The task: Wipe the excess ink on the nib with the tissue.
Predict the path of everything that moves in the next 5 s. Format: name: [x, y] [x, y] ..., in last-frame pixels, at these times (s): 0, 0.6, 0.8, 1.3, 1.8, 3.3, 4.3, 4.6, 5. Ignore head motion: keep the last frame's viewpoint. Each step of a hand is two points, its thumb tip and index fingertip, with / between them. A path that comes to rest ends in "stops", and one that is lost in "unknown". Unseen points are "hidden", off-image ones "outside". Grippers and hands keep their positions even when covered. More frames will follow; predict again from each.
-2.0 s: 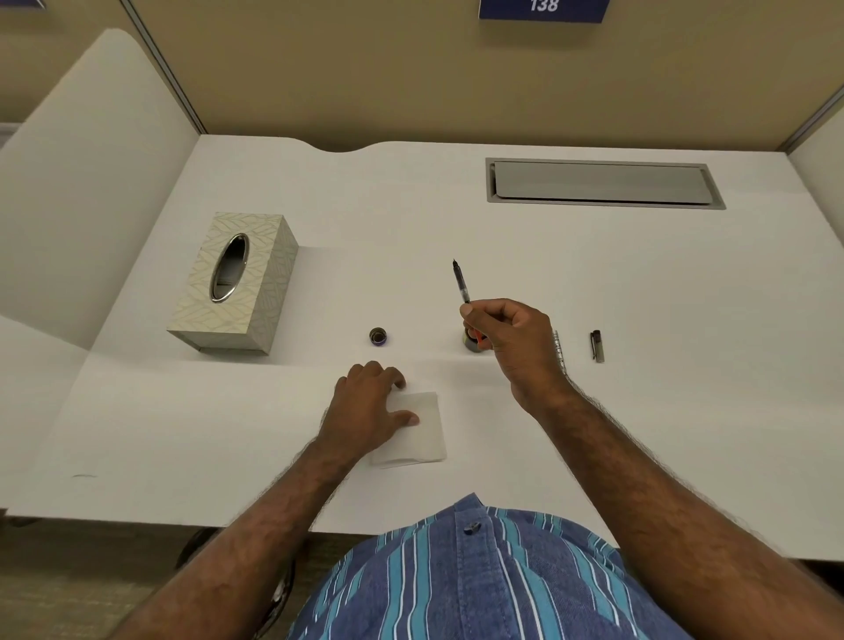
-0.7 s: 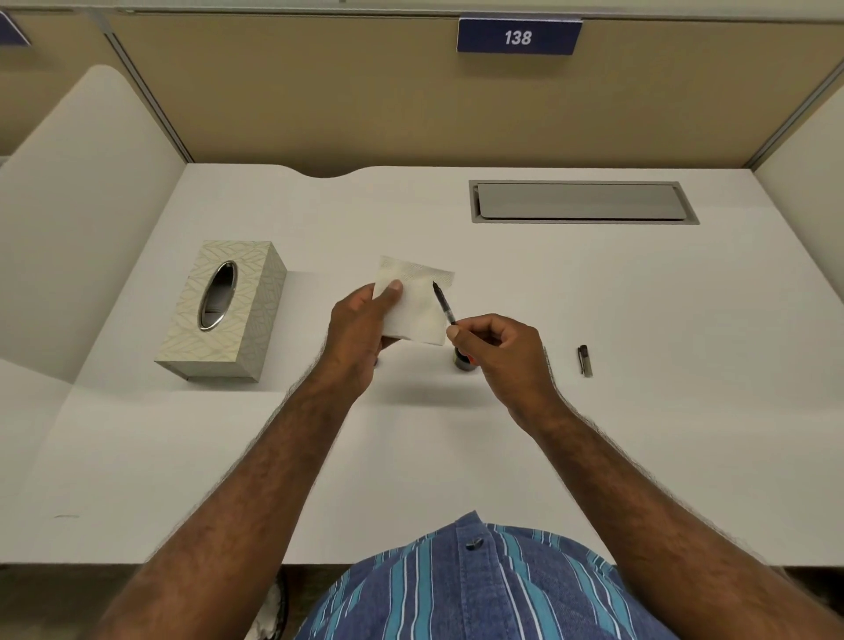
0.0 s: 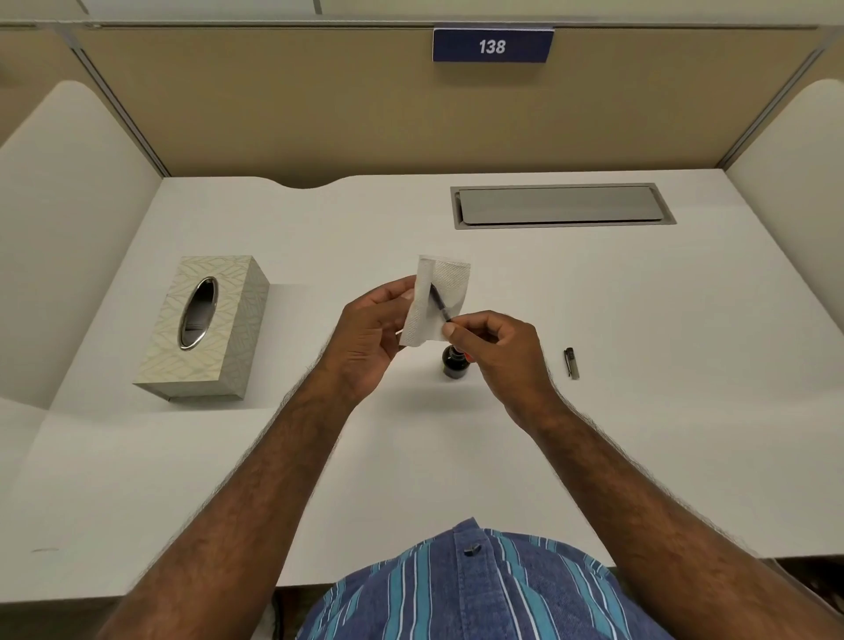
folded white tissue: [434, 298] [440, 289] [439, 290] [415, 277] [407, 290] [438, 292] [424, 273] [404, 283] [435, 300]
fountain pen nib section with converter: [446, 314] [441, 320] [440, 319] [443, 318] [461, 304] [444, 309] [441, 323] [459, 316] [449, 316]
left hand: [411, 299]/[427, 283] [422, 286]/[433, 284] [420, 286]/[429, 283] [397, 267]/[402, 264] [397, 279]/[401, 275] [418, 293]/[433, 277] [403, 268]/[415, 263] [390, 276]/[390, 270] [419, 288]/[427, 279]
right hand: [450, 328]/[451, 329] [445, 326]/[447, 330] [444, 327]/[447, 330] [452, 333]/[453, 335] [466, 322]/[467, 323] [451, 327]/[453, 330] [451, 339]/[450, 339] [465, 336]/[465, 338] [456, 333]/[457, 337]

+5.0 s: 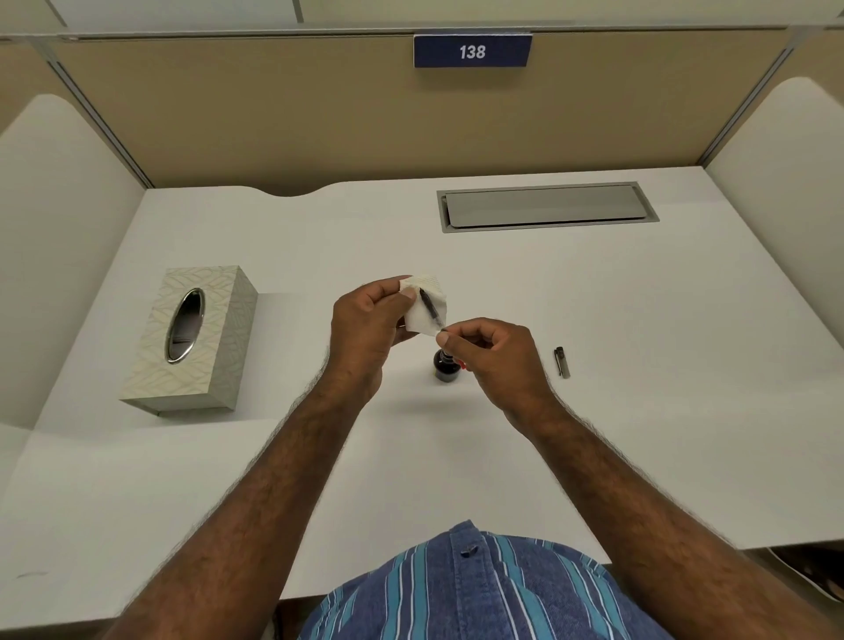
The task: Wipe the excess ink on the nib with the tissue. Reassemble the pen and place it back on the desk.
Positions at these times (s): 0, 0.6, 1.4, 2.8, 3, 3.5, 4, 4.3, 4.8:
folded white tissue: [423, 305] [426, 326] [445, 343] [441, 342] [440, 342] [444, 337] [456, 347] [466, 357] [465, 348]
fountain pen nib section with converter: [438, 321] [455, 319] [469, 305] [457, 307] [458, 306] [459, 300] [471, 308] [482, 302] [483, 293]
patterned silver pen barrel: hidden hidden hidden [521, 364] [514, 364] [498, 355] [498, 354] [498, 340] [497, 331]
left hand: [407, 293]/[414, 284] [406, 320]/[424, 310] [436, 337]/[462, 325] [460, 301]/[457, 316] [461, 300]/[459, 315] [463, 295]/[465, 302] [478, 307]/[475, 322] [491, 314]/[495, 317] [488, 301]/[494, 309]
right hand: [445, 337]/[447, 341] [462, 337]/[462, 340] [477, 323]/[476, 325] [516, 375]/[525, 377] [517, 375]/[519, 378] [500, 368]/[507, 367] [499, 363]/[506, 361] [501, 350]/[507, 347] [503, 342]/[506, 341]

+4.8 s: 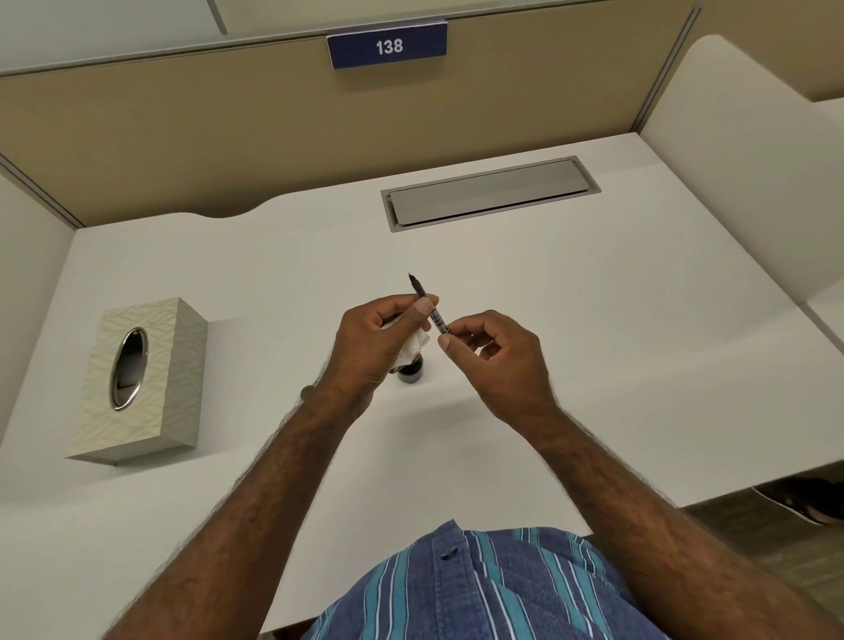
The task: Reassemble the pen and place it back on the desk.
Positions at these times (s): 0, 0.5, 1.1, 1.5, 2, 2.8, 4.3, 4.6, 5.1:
fountain pen nib section with converter: [421, 292] [419, 289] [418, 293] [416, 293] [416, 294] [414, 293] [418, 298] [417, 301] [428, 312]
patterned silver pen barrel: [442, 327] [439, 324] [438, 326] [448, 343] [438, 326] [438, 325] [440, 340] [443, 347] [444, 338]
left hand: [425, 300]/[434, 306] [423, 297]/[433, 303] [421, 300]/[432, 305] [419, 300]/[432, 303] [418, 300]/[433, 306] [418, 301]/[432, 303] [420, 308]/[436, 317] [420, 309]/[436, 317] [430, 321]/[442, 328]
right hand: [450, 338]/[452, 336] [453, 333]/[446, 329] [451, 333]/[444, 334] [454, 327]/[442, 337] [451, 329]/[443, 333] [449, 330]/[440, 332] [447, 337]/[434, 348] [449, 338]/[430, 353] [448, 346]/[451, 344]

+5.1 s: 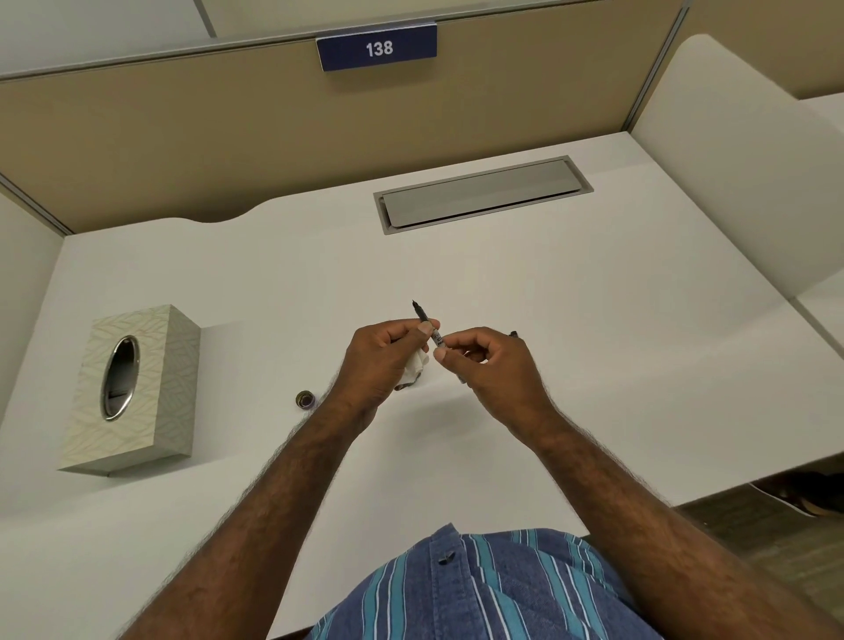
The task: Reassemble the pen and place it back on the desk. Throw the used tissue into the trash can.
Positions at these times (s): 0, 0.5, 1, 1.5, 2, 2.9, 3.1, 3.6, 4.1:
folded white tissue: [413, 368] [421, 383] [410, 385] [407, 387] [400, 389] [341, 463] [272, 513] outside outside
fountain pen nib section with converter: [422, 315] [472, 337] [474, 344] [471, 344] [471, 344] [471, 344] [471, 344] [471, 344] hidden
patterned silver pen barrel: [439, 342] [479, 355] [481, 362] [483, 370] [483, 370] [483, 370] [483, 370] [483, 370] hidden
left hand: [424, 324]/[436, 331] [429, 367]/[436, 355] [422, 382]/[427, 357] [422, 385]/[421, 357] [425, 388]/[411, 355] [336, 468]/[333, 475] [269, 519]/[270, 524] outside outside
right hand: [443, 350]/[445, 348] [481, 365]/[481, 371] [484, 368]/[486, 377] [477, 367]/[488, 360] [439, 373]/[440, 367] [350, 440]/[356, 444] [283, 487]/[287, 482] outside outside

